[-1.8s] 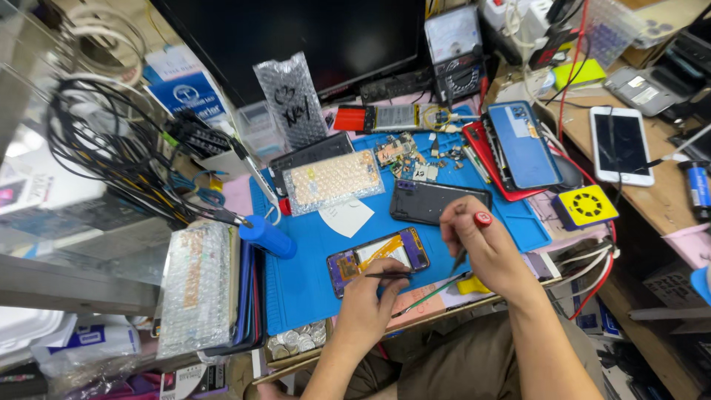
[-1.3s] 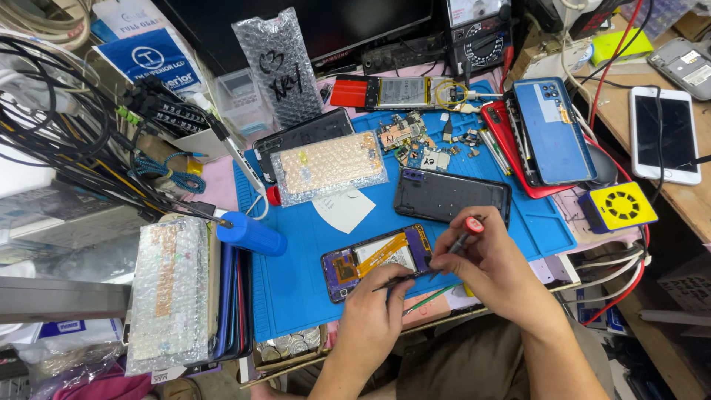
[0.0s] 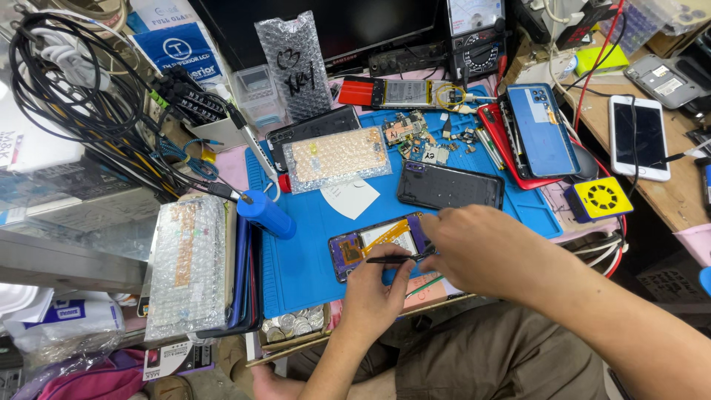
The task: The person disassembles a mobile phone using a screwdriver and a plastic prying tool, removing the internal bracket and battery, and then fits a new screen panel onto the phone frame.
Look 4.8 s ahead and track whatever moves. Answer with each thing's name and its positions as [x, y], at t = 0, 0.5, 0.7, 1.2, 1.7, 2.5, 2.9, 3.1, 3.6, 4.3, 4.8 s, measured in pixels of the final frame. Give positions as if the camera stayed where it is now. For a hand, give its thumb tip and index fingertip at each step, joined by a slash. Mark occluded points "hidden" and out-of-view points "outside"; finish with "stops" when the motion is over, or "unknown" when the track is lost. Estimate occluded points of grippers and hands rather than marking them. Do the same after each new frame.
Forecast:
black tweezers: [392, 259] [387, 258] [385, 258] [389, 260] [395, 265] [394, 264] [401, 218] [416, 195] [445, 199] [395, 204] [393, 216]
precision screwdriver with red cap: [428, 252] [423, 255] [427, 249] [430, 245] [432, 241] [436, 244] [479, 190] [499, 189] [503, 190] [482, 211] [472, 208]
left hand: [409, 265]/[402, 254] [407, 263]/[398, 249] [406, 263]/[399, 251] [408, 265]/[400, 253] [410, 268]/[403, 258] [410, 262]/[405, 255] [423, 219]/[417, 213] [433, 199]/[425, 190] [459, 205]/[455, 197] [413, 210]/[402, 199] [411, 221]/[401, 212]
right hand: [432, 263]/[433, 244] [428, 255]/[422, 230] [446, 249]/[405, 227] [431, 257]/[425, 239] [440, 245]/[418, 222] [435, 251]/[419, 232] [488, 202]/[478, 185] [494, 198]/[488, 183] [503, 195]/[495, 181] [479, 215]/[477, 195] [469, 210]/[467, 193]

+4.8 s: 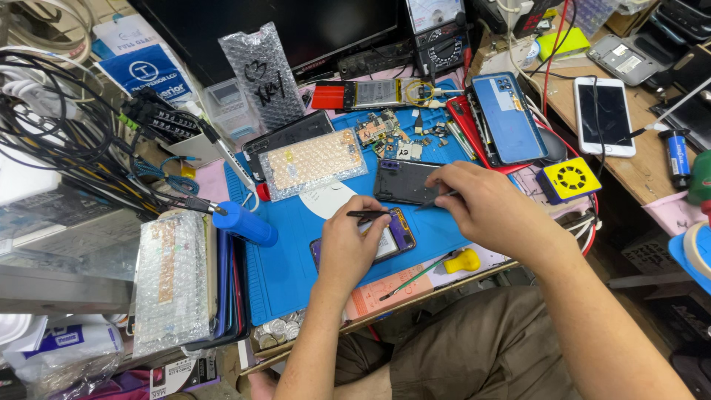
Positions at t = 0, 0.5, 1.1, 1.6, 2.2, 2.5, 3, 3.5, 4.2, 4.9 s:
precision screwdriver with red cap: [441, 198] [413, 197] [413, 197] [408, 195] [411, 193] [412, 192] [399, 203] [414, 187] stops
right hand: [438, 200]/[434, 184] [414, 192]/[405, 179] [413, 192]/[403, 180] [415, 196]/[398, 186] [415, 192]/[401, 182] [416, 191]/[400, 181] [414, 202]/[392, 194] [412, 189]/[395, 179] [420, 187]/[403, 177] [416, 185]/[401, 173]

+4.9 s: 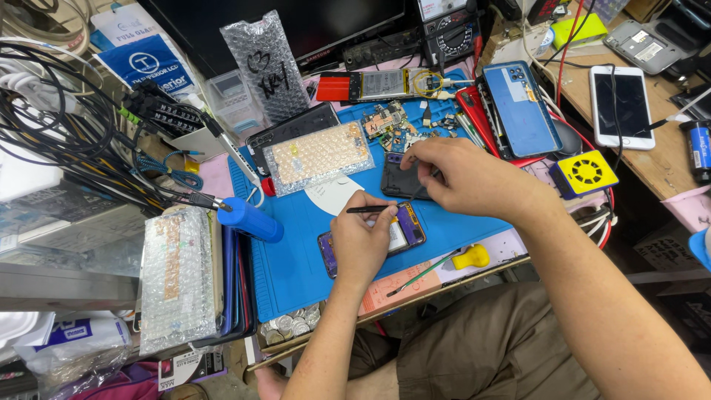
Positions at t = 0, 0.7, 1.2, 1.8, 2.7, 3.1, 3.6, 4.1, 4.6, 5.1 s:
black tweezers: [371, 209] [372, 208] [372, 208] [384, 211] [377, 211] [389, 214] [366, 201] [377, 208] [409, 212] [406, 210]
precision screwdriver with red cap: [428, 182] [428, 184] [427, 182] [443, 189] [468, 192] [469, 194] [468, 191] [470, 180] stops
left hand: [395, 206]/[388, 207] [395, 205]/[388, 207] [395, 205]/[388, 206] [401, 208]/[396, 207] [400, 207]/[393, 203] [404, 209]/[398, 209] [395, 202]/[387, 203] [399, 205]/[393, 201] [429, 211]/[420, 203] [429, 207]/[422, 204]
right hand: [424, 178]/[408, 167] [425, 184]/[405, 170] [427, 178]/[410, 166] [443, 194]/[428, 180] [469, 191]/[469, 184] [467, 193]/[466, 181] [468, 189]/[467, 178] [475, 179]/[476, 169] stops

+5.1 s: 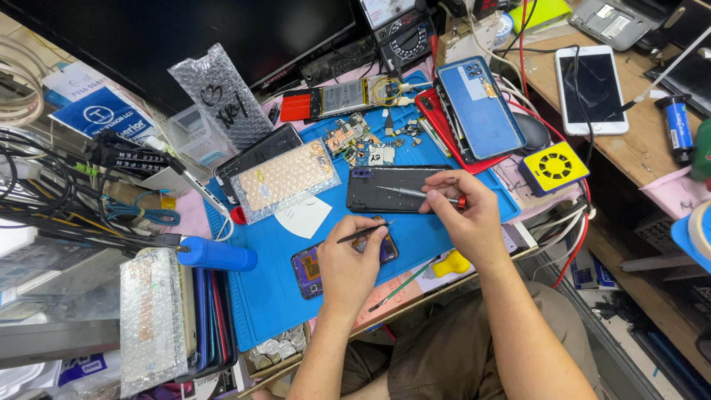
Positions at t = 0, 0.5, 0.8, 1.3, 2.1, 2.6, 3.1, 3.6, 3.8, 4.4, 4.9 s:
black tweezers: [362, 232] [321, 243] [252, 315] [260, 310] [259, 309] [260, 308] [255, 308] [274, 308] [268, 314] [276, 303] [275, 304]
precision screwdriver with red cap: [425, 196] [432, 187] [409, 203] [329, 265] [300, 286] [282, 302] [282, 302] [284, 299] [296, 297] [295, 295] [292, 292]
left hand: [384, 227]/[377, 224] [338, 242]/[331, 231] [281, 304]/[261, 291] [283, 303]/[272, 294] [282, 302]/[271, 292] [281, 301]/[272, 292] [276, 302]/[268, 294] [291, 312]/[281, 302] [289, 310]/[279, 300] [295, 305]/[287, 295] [295, 305]/[287, 297]
right hand: [430, 193]/[429, 183] [431, 194]/[446, 168] [411, 209]/[440, 177] [337, 267]/[333, 240] [303, 281]/[298, 261] [292, 305]/[263, 291] [292, 307]/[260, 299] [290, 302]/[272, 294] [301, 290]/[284, 280] [304, 289]/[288, 280] [298, 298]/[283, 282]

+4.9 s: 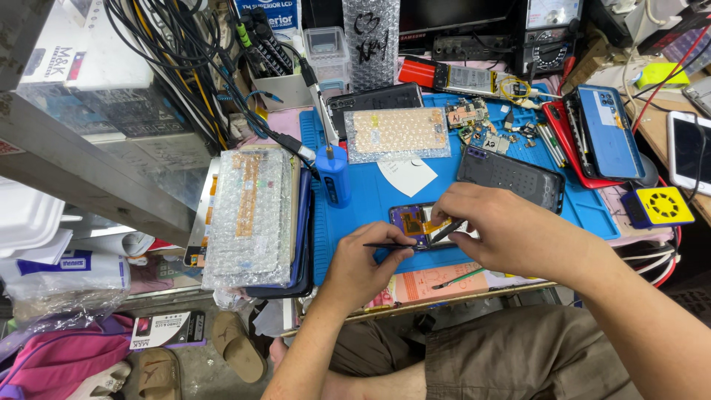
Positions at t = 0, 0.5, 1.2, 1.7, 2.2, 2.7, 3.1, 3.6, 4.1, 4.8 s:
black tweezers: [389, 246] [386, 248] [366, 232] [382, 227] [386, 228] [387, 228] [384, 226] [385, 228] [387, 228] [380, 222]
precision screwdriver with red cap: [444, 232] [441, 234] [496, 206] [463, 205] [461, 205] [457, 204] [427, 214] [432, 211] [448, 198] [444, 184]
left hand: [411, 253]/[406, 242] [409, 252]/[404, 244] [397, 227]/[384, 223] [405, 230]/[399, 221] [408, 231]/[400, 221] [409, 230]/[401, 222] [407, 230]/[400, 221] [409, 231]/[399, 224] [409, 229]/[401, 222] [404, 221]/[396, 215]
right hand: [448, 240]/[437, 219] [439, 246]/[428, 227] [495, 213]/[497, 195] [458, 212]/[457, 199] [459, 210]/[458, 197] [456, 209]/[454, 198] [428, 208]/[435, 202] [436, 206]/[425, 198] [438, 218]/[433, 194] [442, 191]/[443, 176]

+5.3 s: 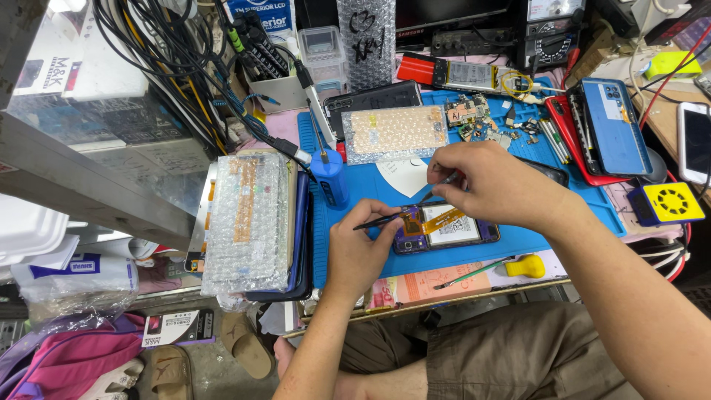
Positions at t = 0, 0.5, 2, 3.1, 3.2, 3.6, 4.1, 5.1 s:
black tweezers: [379, 221] [378, 222] [375, 228] [375, 226] [376, 226] [401, 210] [424, 214] [418, 216]
precision screwdriver with red cap: [439, 186] [438, 187] [423, 198] [427, 200] [437, 191] [551, 179] [544, 206] [549, 203]
left hand: [399, 220]/[391, 213] [399, 220]/[391, 213] [399, 225]/[392, 220] [399, 222]/[390, 218] [400, 222]/[391, 218] [423, 212]/[412, 206] [415, 220]/[430, 202] [416, 210]/[415, 209]
right hand: [438, 191]/[438, 183] [437, 190]/[439, 183] [421, 189]/[425, 179] [433, 195]/[431, 191] [441, 197]/[436, 188] [540, 181]/[550, 176] [542, 209]/[552, 205] [545, 203]/[550, 198]

